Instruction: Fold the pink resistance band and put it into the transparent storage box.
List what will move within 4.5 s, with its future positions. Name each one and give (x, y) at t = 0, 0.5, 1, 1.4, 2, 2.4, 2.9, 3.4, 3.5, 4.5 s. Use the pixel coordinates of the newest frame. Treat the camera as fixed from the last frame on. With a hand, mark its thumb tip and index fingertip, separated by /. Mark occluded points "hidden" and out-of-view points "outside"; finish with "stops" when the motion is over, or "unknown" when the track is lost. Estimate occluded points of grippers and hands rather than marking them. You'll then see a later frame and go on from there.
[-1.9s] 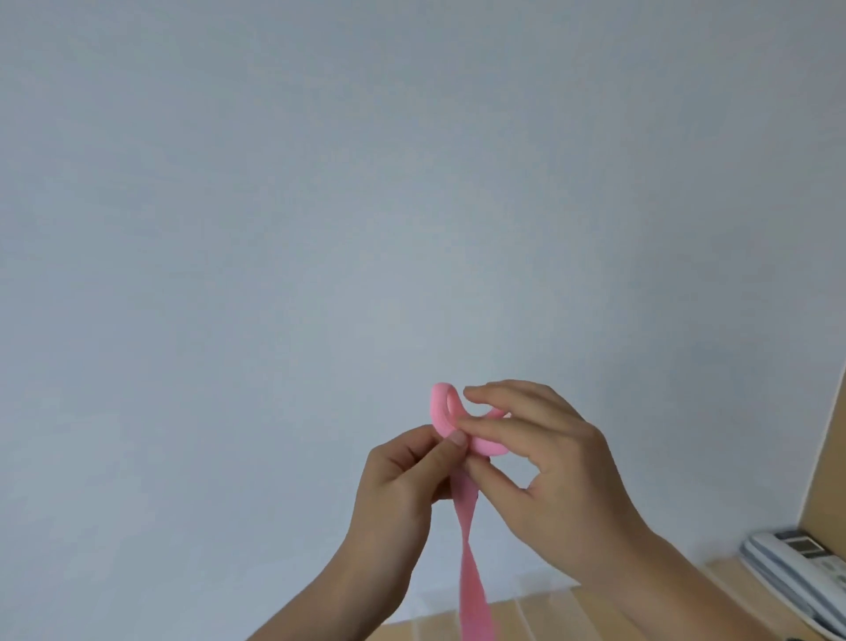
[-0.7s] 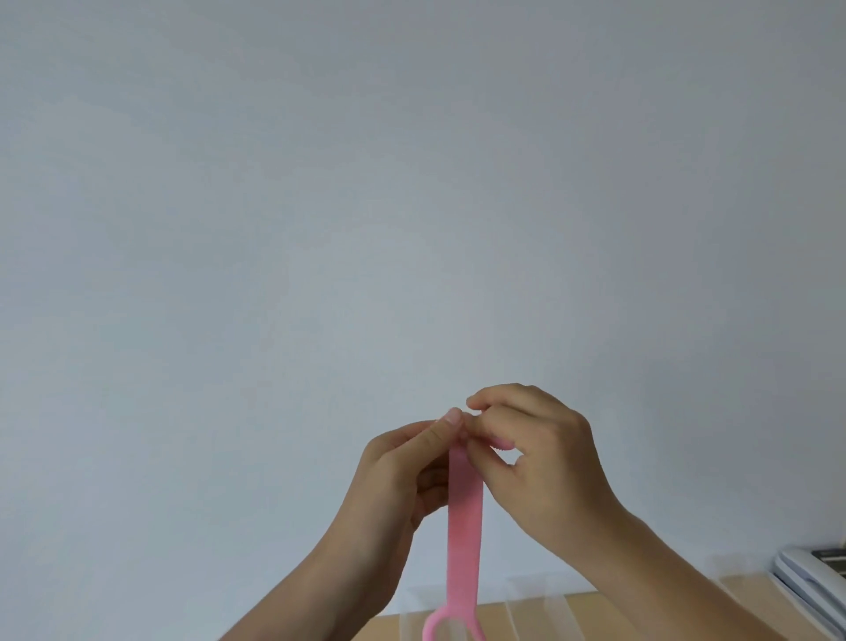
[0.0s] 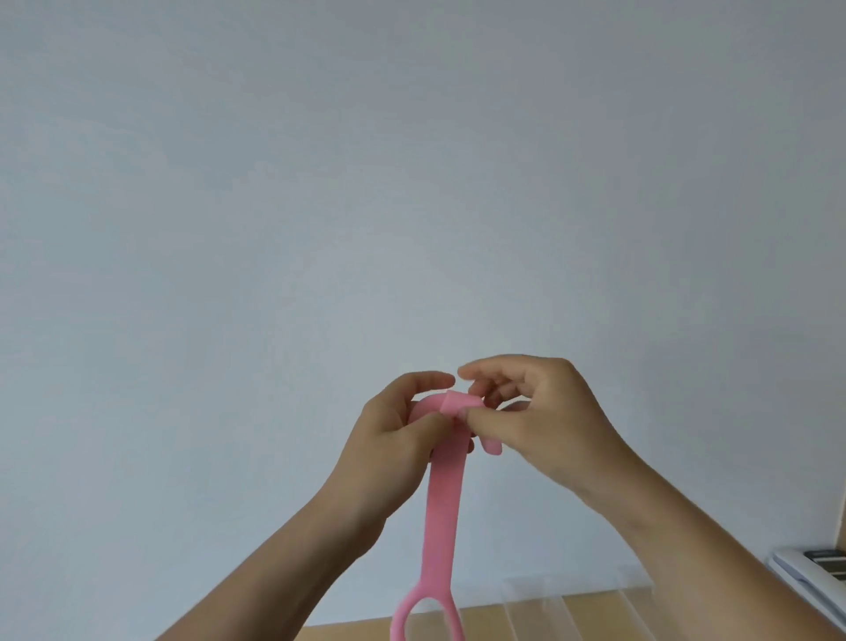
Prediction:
pink resistance band: (444, 489) (433, 482) (424, 477) (424, 472) (421, 464) (440, 469) (434, 457) (442, 466) (443, 468) (441, 480)
left hand: (447, 421)/(459, 382) (441, 406)/(451, 404) (434, 424)/(458, 430) (429, 394)/(455, 409) (432, 405)/(448, 415) (445, 399)/(458, 415) (437, 408)/(451, 404) (443, 426)/(459, 436) (444, 428)/(461, 439) (438, 470)/(460, 455)
right hand: (466, 412)/(455, 385) (447, 387)/(445, 398) (463, 390)/(447, 373) (451, 406)/(436, 392) (447, 393)/(442, 390) (460, 401)/(448, 393) (450, 397)/(440, 389) (463, 413)/(448, 389) (467, 415)/(451, 387) (448, 443)/(432, 438)

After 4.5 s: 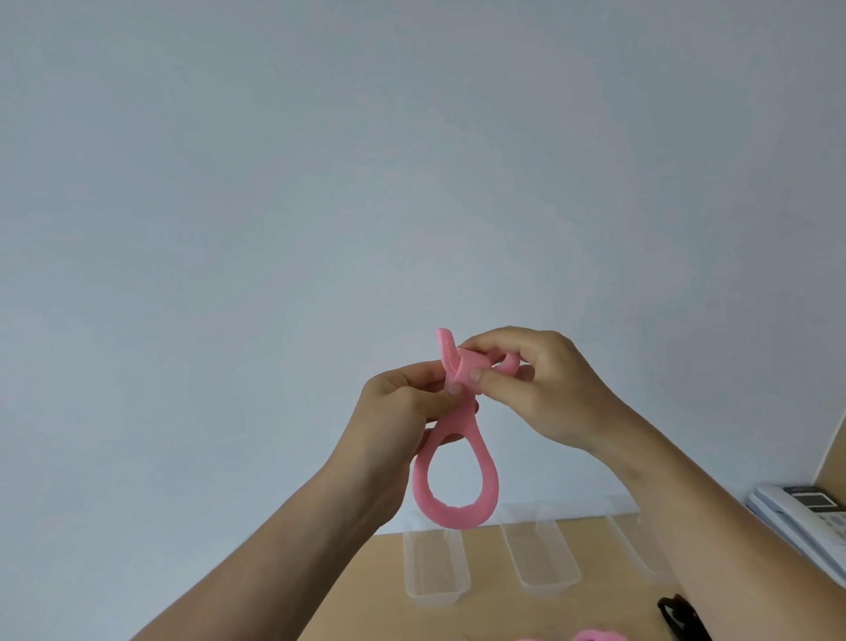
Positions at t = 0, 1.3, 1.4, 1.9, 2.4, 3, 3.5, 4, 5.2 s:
pink resistance band: (461, 403) (394, 414) (383, 420) (400, 512) (442, 551) (420, 539) (433, 539) stops
pink resistance band: hidden hidden hidden outside outside outside outside outside (383, 469)
left hand: (457, 395)/(481, 380) (382, 428)/(404, 392) (372, 433)/(404, 423) (391, 506)/(407, 499) (439, 542)/(445, 537) (402, 569)/(405, 561) (390, 573)/(387, 565) outside (422, 392)/(425, 390)
right hand: (470, 368)/(453, 363) (401, 412)/(372, 403) (390, 426)/(362, 409) (387, 543)/(382, 498) (441, 566)/(429, 531) (444, 547)/(430, 535) (451, 562)/(450, 527) outside (445, 378)/(432, 355)

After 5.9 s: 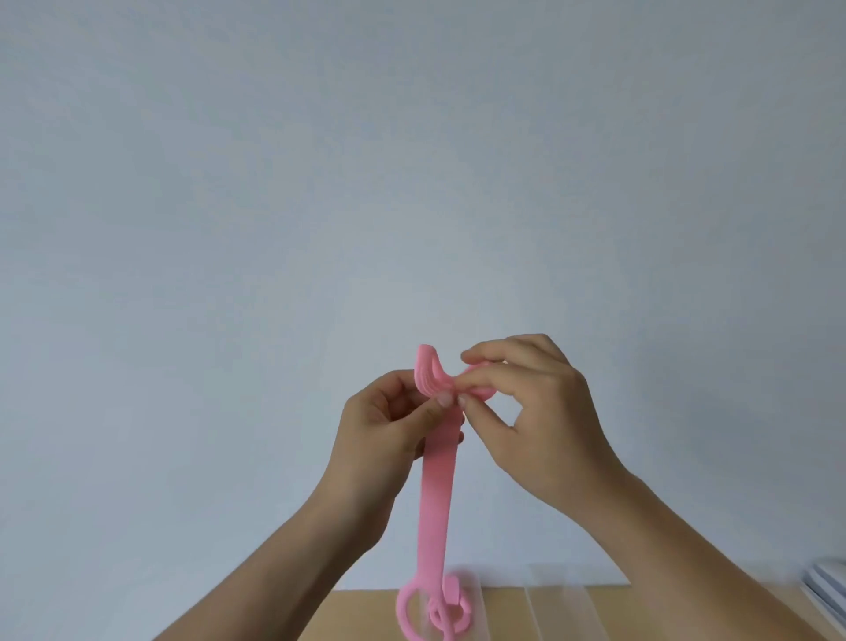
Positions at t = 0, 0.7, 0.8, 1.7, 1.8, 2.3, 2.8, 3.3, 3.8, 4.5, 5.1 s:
pink resistance band: (438, 473) (483, 450) (476, 459) (449, 496) (449, 504) (427, 503) (425, 511) (430, 512) (425, 519) (467, 517) (463, 513)
left hand: (442, 394)/(449, 391) (483, 385)/(493, 404) (472, 398)/(485, 401) (455, 435)/(471, 448) (455, 458)/(472, 457) (436, 444)/(456, 455) (439, 456)/(454, 474) (420, 444)/(449, 461) (426, 470)/(438, 446) (466, 481)/(483, 488) (456, 456)/(477, 477)
right hand: (472, 393)/(461, 378) (495, 384)/(491, 392) (490, 393)/(481, 390) (475, 411)/(462, 409) (480, 417)/(465, 413) (458, 446)/(444, 435) (455, 449)/(444, 449) (454, 465)/(443, 447) (441, 467)/(433, 439) (487, 451)/(483, 438) (478, 470)/(477, 445)

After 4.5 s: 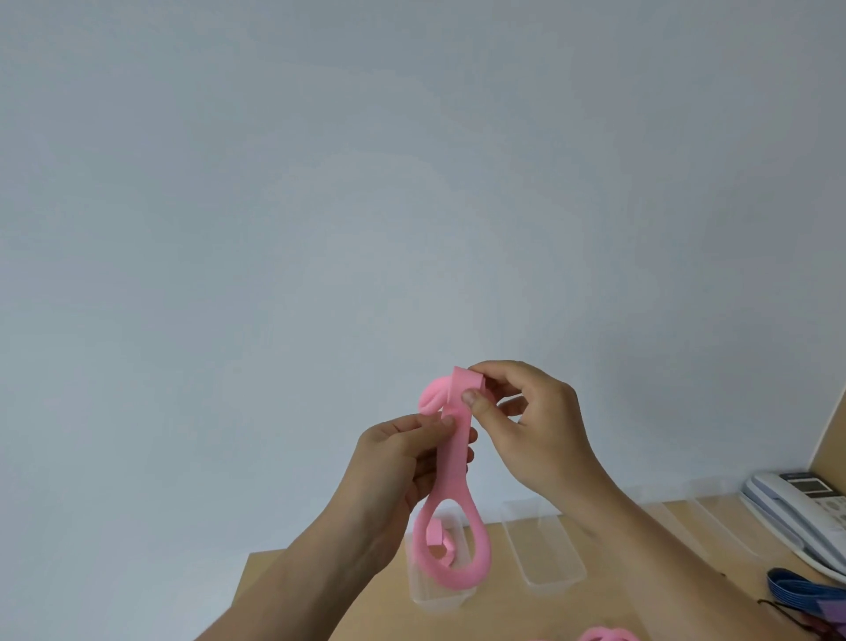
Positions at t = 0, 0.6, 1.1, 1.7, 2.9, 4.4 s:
pink resistance band: (452, 459) (449, 455) (434, 456) (420, 449) (395, 597) (444, 568)
left hand: (449, 425)/(466, 430) (439, 401)/(460, 420) (439, 447)/(453, 422) (407, 416)/(449, 441) (395, 590)/(413, 579) (410, 609)/(411, 603)
right hand: (469, 394)/(465, 381) (461, 414)/(460, 389) (457, 421)/(444, 397) (431, 441)/(424, 428) outside/(389, 579) (462, 583)/(463, 565)

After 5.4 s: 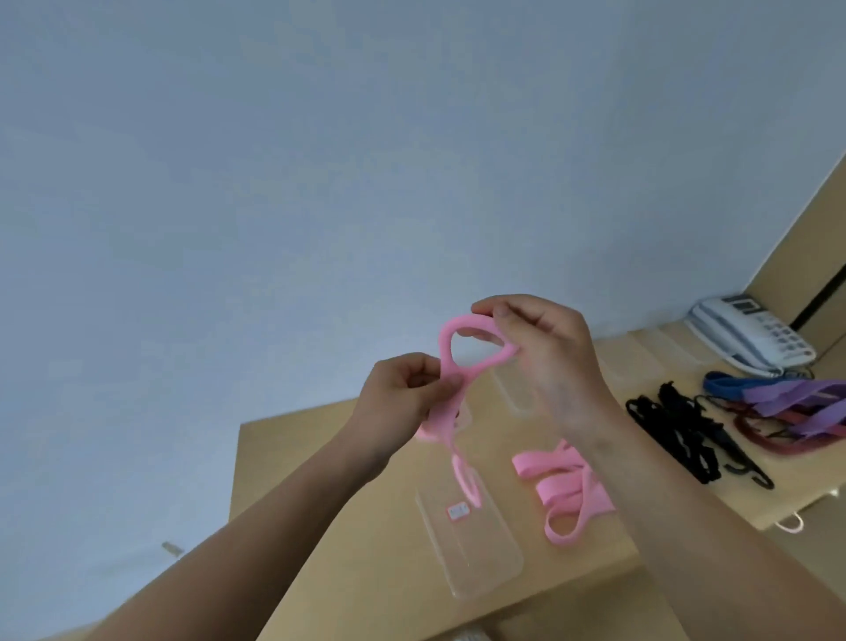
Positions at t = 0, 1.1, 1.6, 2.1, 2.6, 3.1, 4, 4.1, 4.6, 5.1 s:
pink resistance band: (448, 403) (491, 373) (550, 369) (513, 367) (493, 341) (476, 365) (464, 366) (471, 367) (479, 366) (486, 360)
left hand: (457, 378)/(452, 391) (510, 289)/(538, 293) (549, 267)/(556, 293) (525, 296)/(525, 291) (516, 288)/(492, 278) (482, 306)/(507, 309) (481, 301)/(500, 324) (490, 295)/(507, 323) (480, 309)/(503, 317) (466, 300)/(492, 306)
right hand: (495, 312)/(474, 313) (525, 299)/(525, 293) (547, 289)/(550, 288) (531, 287)/(528, 278) (528, 276)/(517, 274) (513, 285)/(499, 274) (492, 301)/(487, 302) (493, 311)/(491, 306) (516, 336)/(505, 329) (505, 324)/(507, 285)

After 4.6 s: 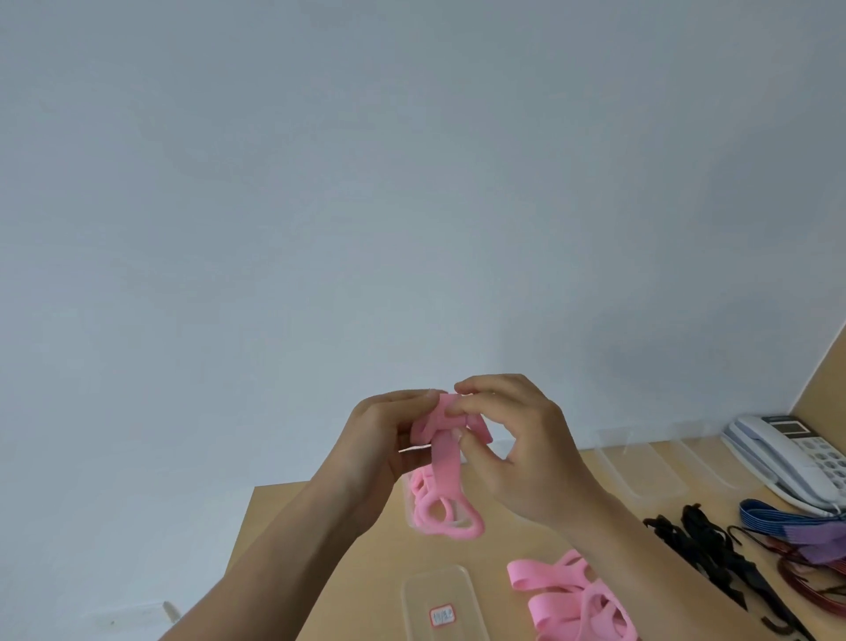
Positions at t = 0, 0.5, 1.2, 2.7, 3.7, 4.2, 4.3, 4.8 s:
pink resistance band: (446, 452) (456, 447) (475, 451) (451, 457) (424, 486) (378, 479) (371, 480) (376, 530)
left hand: (436, 401)/(462, 409) (433, 391)/(458, 399) (446, 398)/(480, 420) (442, 446)/(458, 432) (412, 448)/(440, 467) (366, 489)/(398, 468) (362, 478)/(397, 478) (378, 527)/(400, 506)
right hand: (467, 428)/(456, 420) (460, 416)/(460, 382) (484, 402)/(486, 377) (468, 433)/(455, 404) (439, 476)/(423, 457) (382, 478)/(375, 451) (377, 479)/(374, 447) (374, 530)/(377, 509)

